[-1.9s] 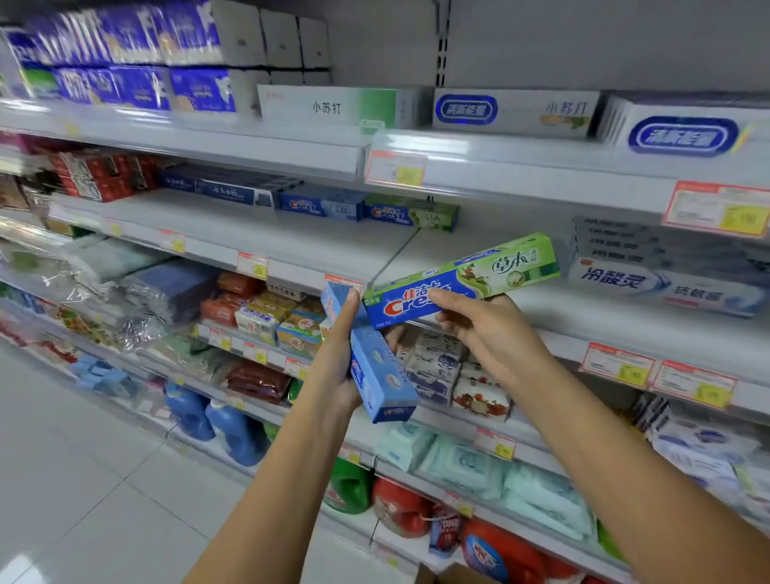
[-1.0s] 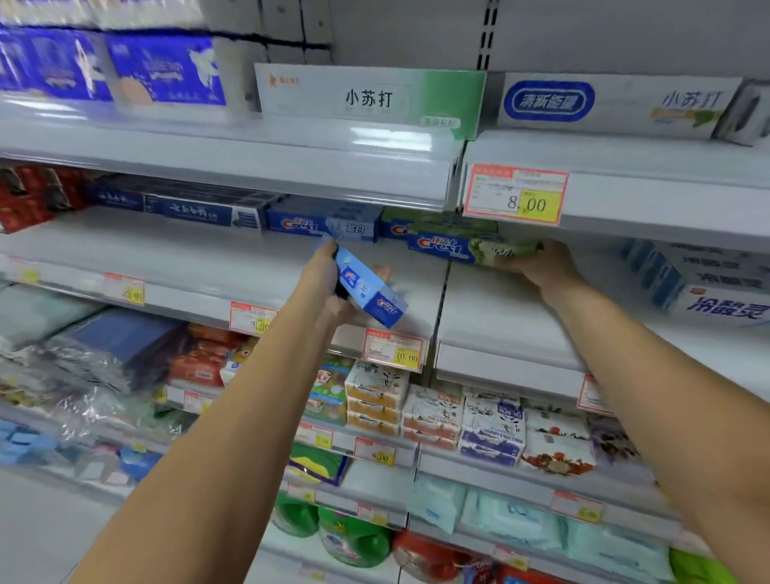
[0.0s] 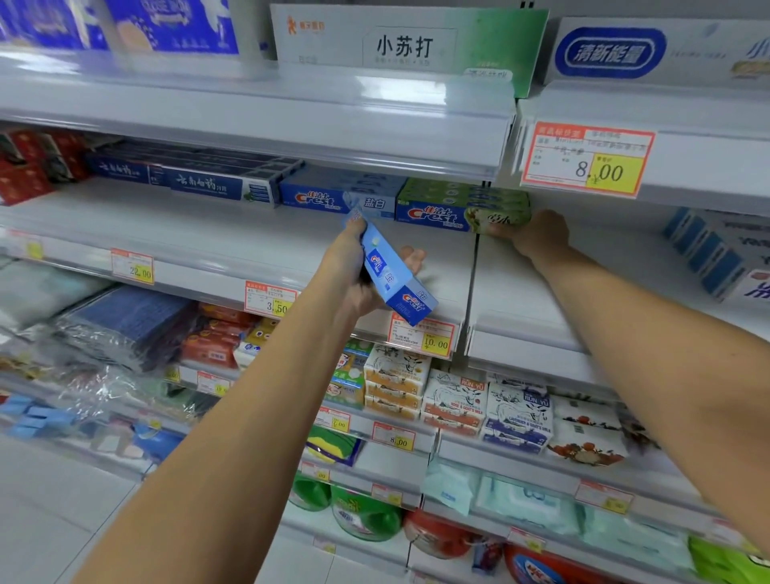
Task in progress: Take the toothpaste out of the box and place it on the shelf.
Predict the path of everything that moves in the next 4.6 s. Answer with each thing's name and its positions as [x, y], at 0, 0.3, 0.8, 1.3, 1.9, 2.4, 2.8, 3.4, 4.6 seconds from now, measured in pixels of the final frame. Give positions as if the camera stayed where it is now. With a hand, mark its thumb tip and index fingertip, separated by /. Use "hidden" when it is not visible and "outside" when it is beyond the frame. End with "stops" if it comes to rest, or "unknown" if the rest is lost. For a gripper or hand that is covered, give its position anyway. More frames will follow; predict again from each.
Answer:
light blue Crest toothpaste box: [392, 272] [396, 266] [421, 282] [403, 254] [333, 224] [317, 205] [314, 202] [312, 212] hidden
left hand: [373, 211]/[393, 233] [381, 224]/[402, 243] [452, 303]/[427, 261] [438, 312]/[406, 318] [319, 260]/[316, 261] [320, 260]/[318, 259] [320, 260]/[318, 259] [319, 269]/[319, 262] outside
right hand: [480, 221]/[526, 227] [492, 223]/[539, 208] [447, 243]/[441, 251] [392, 280]/[386, 282] [362, 239]/[379, 233] [350, 213]/[367, 210] [350, 205]/[360, 191] [350, 220]/[364, 219] outside

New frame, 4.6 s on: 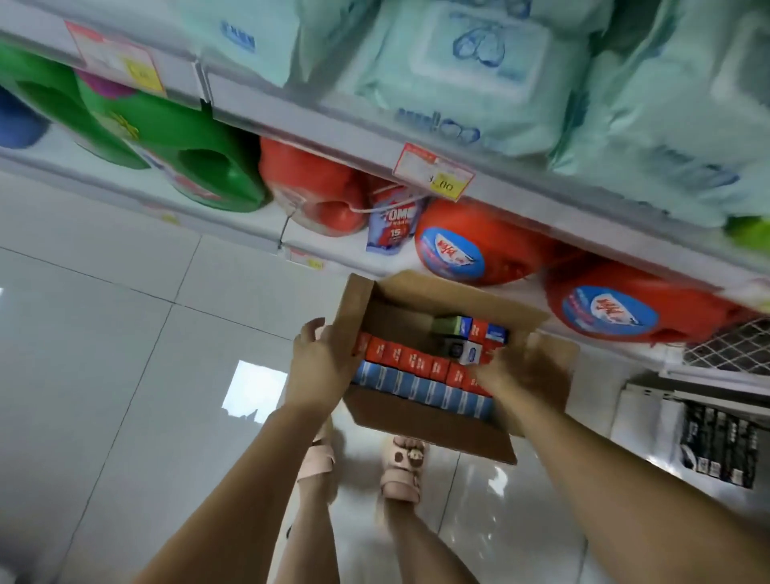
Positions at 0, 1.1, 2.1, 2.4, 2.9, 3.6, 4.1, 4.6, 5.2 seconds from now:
green and blue Crest toothpaste box: [455, 325] [447, 318] [429, 323] [434, 322] [420, 339] hidden hidden hidden hidden
red and blue Zhonghua toothpaste box: [479, 330] hidden hidden hidden [441, 359] hidden hidden hidden hidden
left hand: [353, 348]/[339, 330] [339, 354]/[340, 338] [331, 351]/[341, 338] [333, 352]/[339, 337] [345, 370]/[329, 363] unknown
right hand: [455, 361]/[478, 357] [434, 317]/[473, 324] [432, 320]/[470, 324] [434, 323]/[468, 324] [428, 335]/[462, 341] unknown

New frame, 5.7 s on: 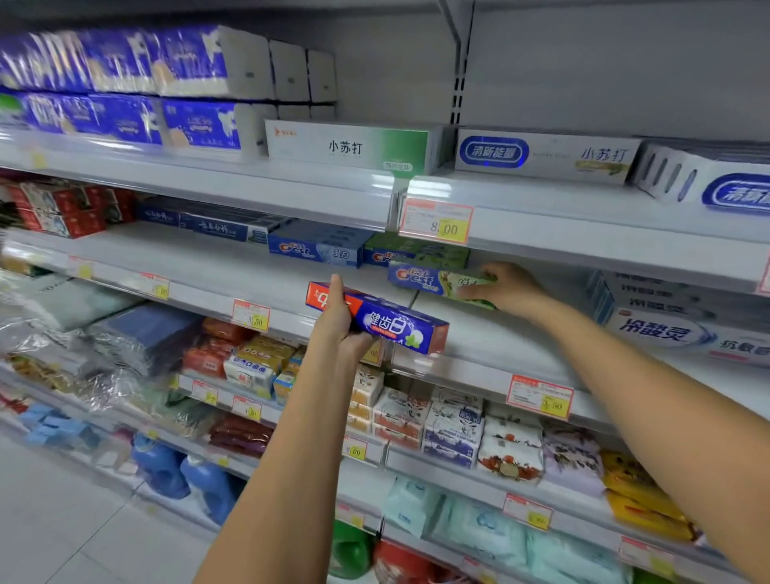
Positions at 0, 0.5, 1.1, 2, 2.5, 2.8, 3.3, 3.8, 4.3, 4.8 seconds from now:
green and blue Crest toothpaste box: [443, 282] [429, 269] [410, 266] stops
red and blue Zhonghua toothpaste box: [377, 318] [353, 323] [348, 325] [405, 329] outside outside outside outside outside outside
left hand: [354, 271]/[365, 300] [332, 283]/[339, 312] [326, 284]/[333, 311] [384, 308]/[389, 323] [631, 354]/[613, 339] outside outside outside outside outside
right hand: [454, 290]/[467, 283] [440, 275]/[486, 274] [423, 272]/[469, 275] [446, 329]/[432, 306] outside outside outside unknown

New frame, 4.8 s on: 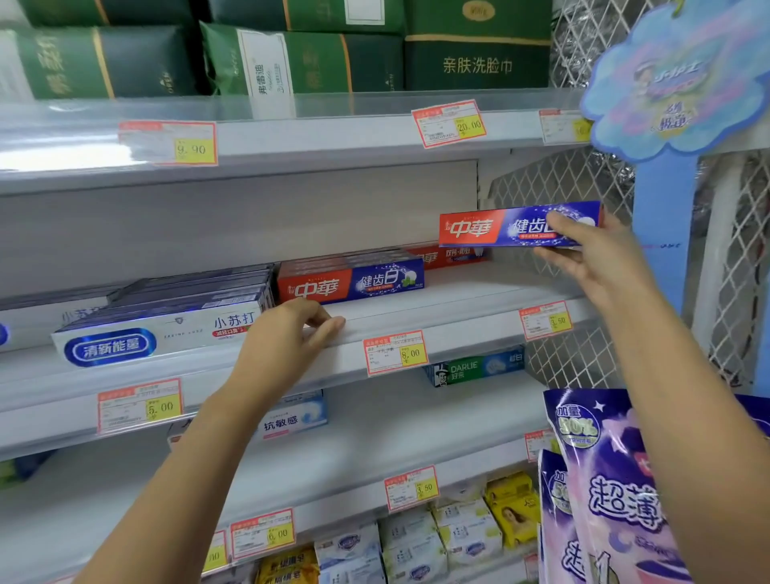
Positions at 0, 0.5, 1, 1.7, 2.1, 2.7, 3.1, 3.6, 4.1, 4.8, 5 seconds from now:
red and blue Zhonghua toothpaste box: [520, 225] [406, 311] [143, 507] [44, 502] [122, 426] [122, 410] [115, 413] [112, 418] stops
left hand: [340, 315]/[331, 326] [267, 407]/[272, 395] outside outside outside outside outside outside outside outside outside
right hand: [546, 214]/[560, 209] [459, 288]/[454, 288] [161, 491]/[197, 464] [44, 514]/[81, 478] [126, 435]/[144, 413] [141, 399]/[131, 400] [119, 413]/[125, 399] outside outside outside outside

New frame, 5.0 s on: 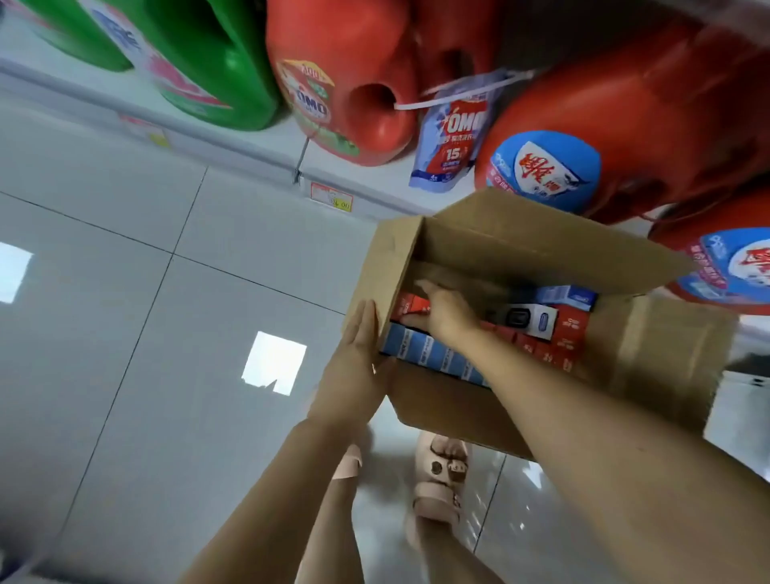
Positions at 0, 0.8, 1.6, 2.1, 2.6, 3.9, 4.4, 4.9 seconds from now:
red Zhonghua toothpaste box: [421, 307] hidden outside hidden hidden hidden hidden hidden
left hand: [391, 350]/[367, 290] [381, 346]/[366, 288] outside/[450, 311] unknown

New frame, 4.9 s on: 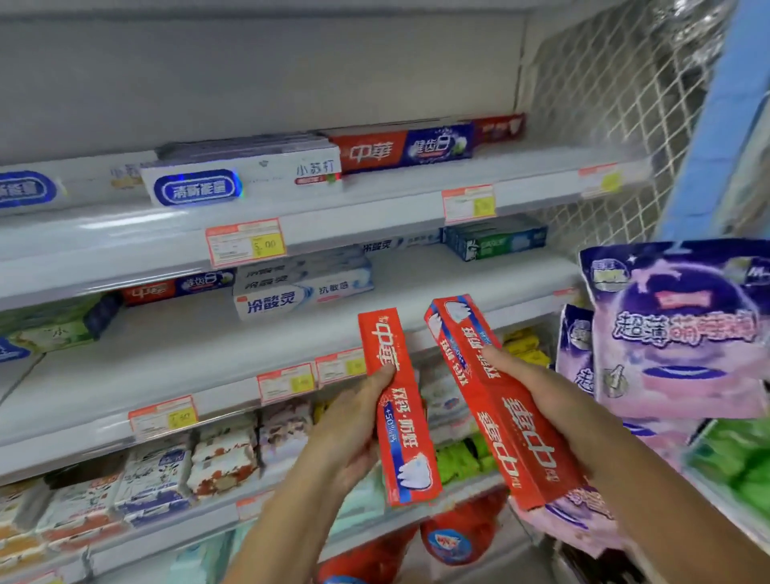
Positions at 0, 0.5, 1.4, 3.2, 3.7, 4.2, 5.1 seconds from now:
red Zhonghua toothpaste box: [398, 406] [480, 354] [465, 341] [552, 49] [528, 81] [511, 112] [505, 115]
red Zhonghua toothpaste box: [503, 400] [569, 379] [557, 343] [558, 83] [523, 110] [502, 135] [498, 134]
left hand: [400, 367]/[416, 383] [498, 318]/[497, 334] [453, 326]/[478, 324] [547, 101]/[568, 30] [521, 122]/[530, 79] [502, 139]/[503, 116] [500, 135]/[489, 126]
right hand: [474, 354]/[454, 385] [561, 330]/[536, 344] [581, 348]/[588, 348] [574, 136]/[575, 144] [559, 145]/[556, 146] [558, 149]/[554, 154] [559, 148]/[558, 154]

